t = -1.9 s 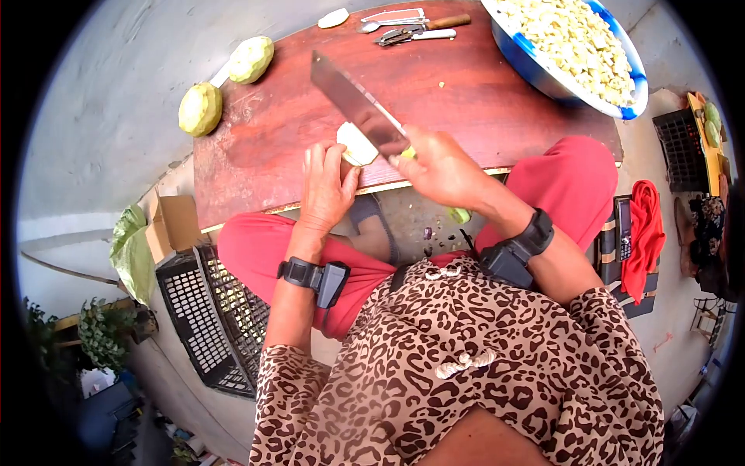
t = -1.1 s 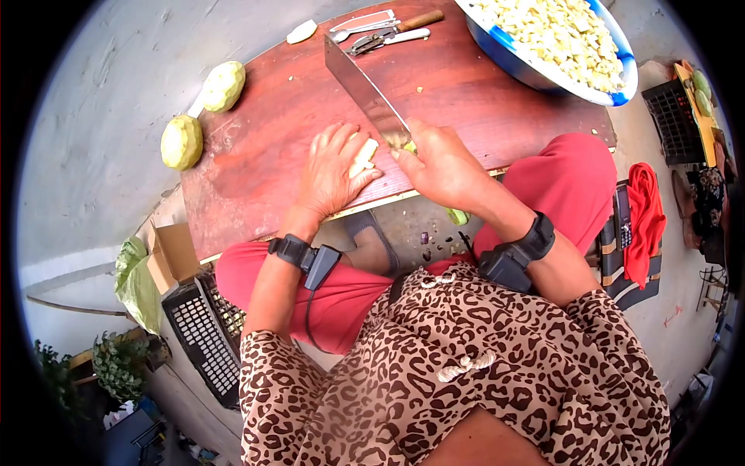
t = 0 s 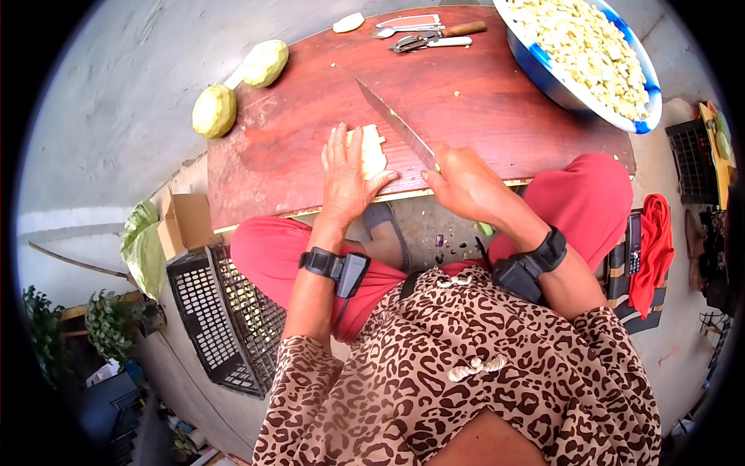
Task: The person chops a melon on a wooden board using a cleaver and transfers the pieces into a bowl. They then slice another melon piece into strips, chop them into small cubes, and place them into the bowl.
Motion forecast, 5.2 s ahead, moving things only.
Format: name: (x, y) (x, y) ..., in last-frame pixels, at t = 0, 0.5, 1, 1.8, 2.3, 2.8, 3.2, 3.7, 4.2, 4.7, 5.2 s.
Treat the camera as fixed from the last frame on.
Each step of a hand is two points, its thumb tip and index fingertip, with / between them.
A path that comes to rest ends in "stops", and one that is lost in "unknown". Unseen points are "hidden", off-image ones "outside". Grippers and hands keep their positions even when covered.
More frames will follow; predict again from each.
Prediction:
cleaver with green handle: (407, 134) (398, 128) (398, 130) (392, 137) (392, 139) (392, 137) (396, 137) (396, 138) (398, 136) (396, 136) (392, 133)
bunch of cut melon pieces: (369, 153) (379, 142) (378, 147) (378, 145) stops
left hand: (394, 173)/(355, 129) (403, 149)/(358, 126) (404, 171)/(357, 132) (402, 161)/(364, 129) (404, 172)/(363, 129) (402, 169)/(368, 128) (401, 165)/(371, 131) (404, 165)/(376, 137) (404, 162)/(380, 136) stops

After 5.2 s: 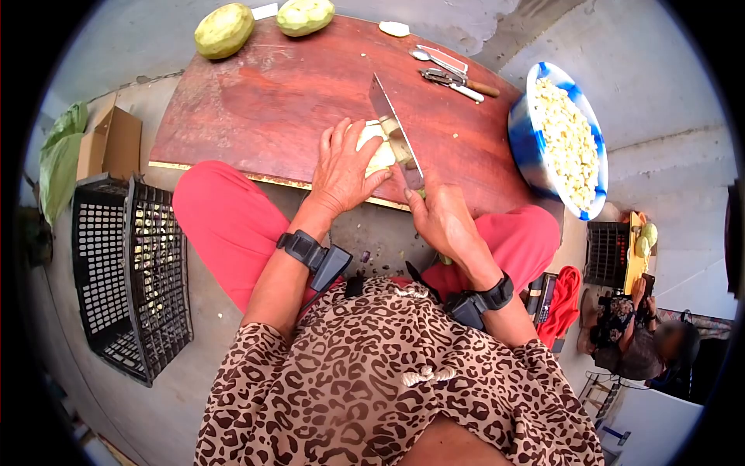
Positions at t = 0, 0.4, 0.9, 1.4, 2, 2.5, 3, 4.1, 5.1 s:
cleaver with green handle: (399, 142) (396, 146) (389, 145) (394, 142) (390, 149) (382, 142) (394, 142) (383, 142) (379, 147)
left hand: (388, 173)/(379, 138) (387, 172)/(379, 138) (384, 171)/(378, 140) (386, 172)/(374, 134) (382, 175)/(373, 137) (380, 175)/(374, 135) (378, 180)/(368, 129) (372, 175)/(367, 136) (371, 175)/(360, 132)
right hand: (410, 194)/(425, 188) (409, 196)/(422, 189) (408, 199)/(414, 193) (403, 193)/(416, 191) (404, 200)/(416, 194) (394, 197)/(402, 195) (404, 197)/(417, 192) (392, 192)/(403, 186) (392, 202)/(404, 197)

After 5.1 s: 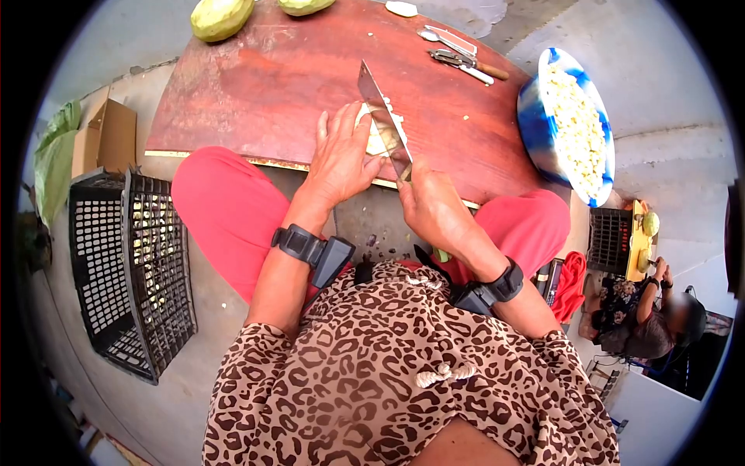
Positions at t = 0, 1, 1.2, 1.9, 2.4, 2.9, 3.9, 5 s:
left hand: (379, 157)/(367, 112) (368, 150)/(358, 112) (356, 142)/(359, 123) (364, 141)/(364, 115) (364, 138)/(367, 123) (363, 140)/(364, 123) (358, 140)/(360, 128) (356, 140)/(358, 129)

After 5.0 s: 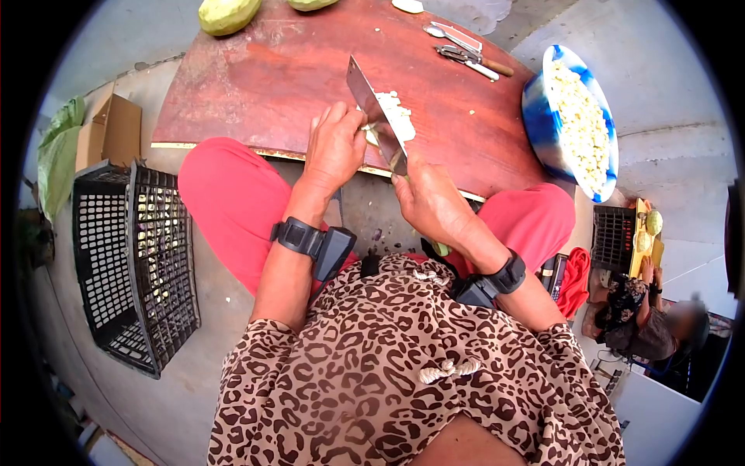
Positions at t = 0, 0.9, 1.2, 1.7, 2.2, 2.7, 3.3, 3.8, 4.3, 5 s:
cleaver with green handle: (382, 126) (397, 110) (393, 115) (397, 116) (403, 118) (393, 120) (383, 126) (386, 126) (395, 124) (419, 100)
bunch of cut melon pieces: (392, 120) (372, 122) stops
left hand: (360, 131)/(362, 121) (344, 128)/(348, 116) (348, 131)/(351, 121) (355, 123)/(350, 121) (351, 125)/(348, 125) (345, 125)/(343, 122) (343, 129)/(348, 118) (344, 127)/(347, 117) (341, 119)/(340, 112) (336, 74)/(377, 86)
right hand: (401, 180)/(412, 172) (406, 166)/(414, 157) (407, 175)/(416, 161) (410, 172)/(420, 161) (414, 170)/(426, 164) (410, 177)/(416, 163) (401, 182)/(408, 163) (403, 183)/(410, 165) (409, 180)/(416, 161) (440, 136)/(428, 139)

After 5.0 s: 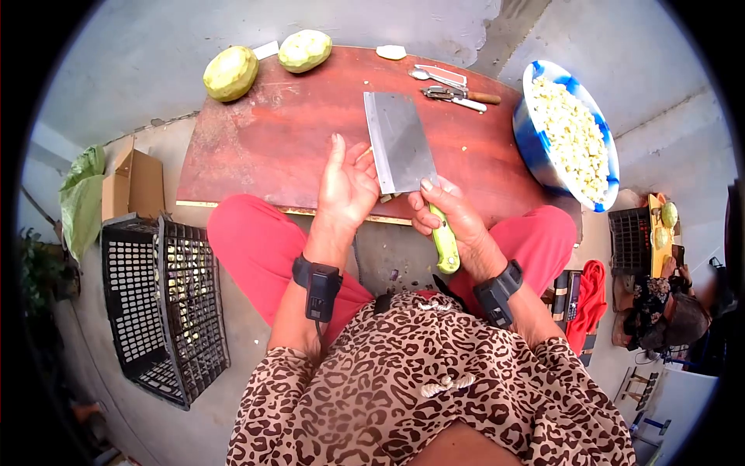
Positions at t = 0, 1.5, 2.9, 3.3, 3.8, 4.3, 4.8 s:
cleaver with green handle: (403, 151) (436, 147) (451, 168) (447, 169) (409, 172) (378, 184) (389, 179)
single thin melon strip: hidden hidden (368, 125) (377, 137) (333, 95) (338, 132) (353, 175)
left hand: (331, 136)/(370, 141) (334, 119)/(357, 123) (374, 127)/(367, 115) (371, 133)/(368, 124) (325, 95)/(319, 90) (329, 132)/(324, 131) (346, 185)/(344, 180)
right hand: (425, 181)/(416, 185) (444, 166)/(441, 172) (454, 203)/(451, 200) (450, 206)/(450, 204) (419, 221)/(422, 209) (392, 227)/(394, 214) (408, 220)/(412, 207)

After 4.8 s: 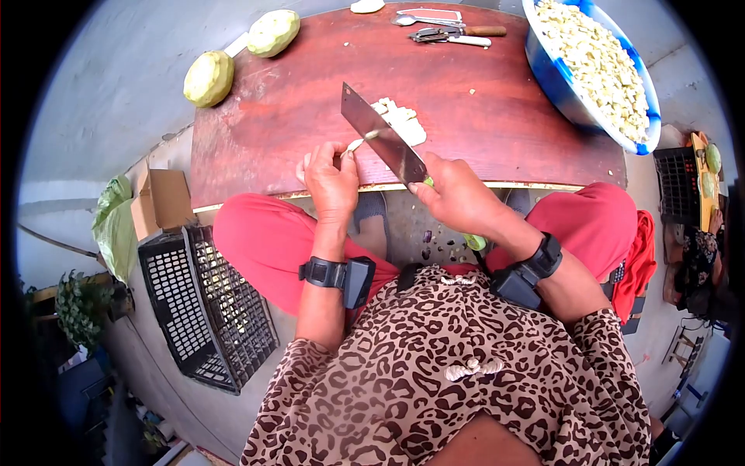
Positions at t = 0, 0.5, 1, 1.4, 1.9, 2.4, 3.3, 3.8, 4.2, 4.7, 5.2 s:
cleaver with green handle: (388, 142) (374, 148) (370, 147) (366, 149) (371, 153) (359, 158) (429, 115) (400, 125) (438, 105) (463, 128) (424, 133)
left hand: (349, 156)/(345, 151) (350, 158)/(348, 155) (348, 160)/(346, 154) (349, 159)/(346, 153) (348, 161)/(345, 155) (346, 161)/(344, 155) (376, 128)/(343, 110) (326, 95)/(369, 89) (331, 92)/(352, 91) (412, 169)/(370, 111) (417, 134)/(378, 92)
right hand: (416, 185)/(420, 169) (410, 198)/(422, 184) (409, 200)/(418, 189) (407, 205)/(417, 193) (406, 203)/(417, 191) (398, 208)/(408, 197) (443, 146)/(441, 148) (420, 160)/(414, 162) (446, 141)/(442, 143) (471, 171)/(470, 166) (432, 178)/(430, 169)

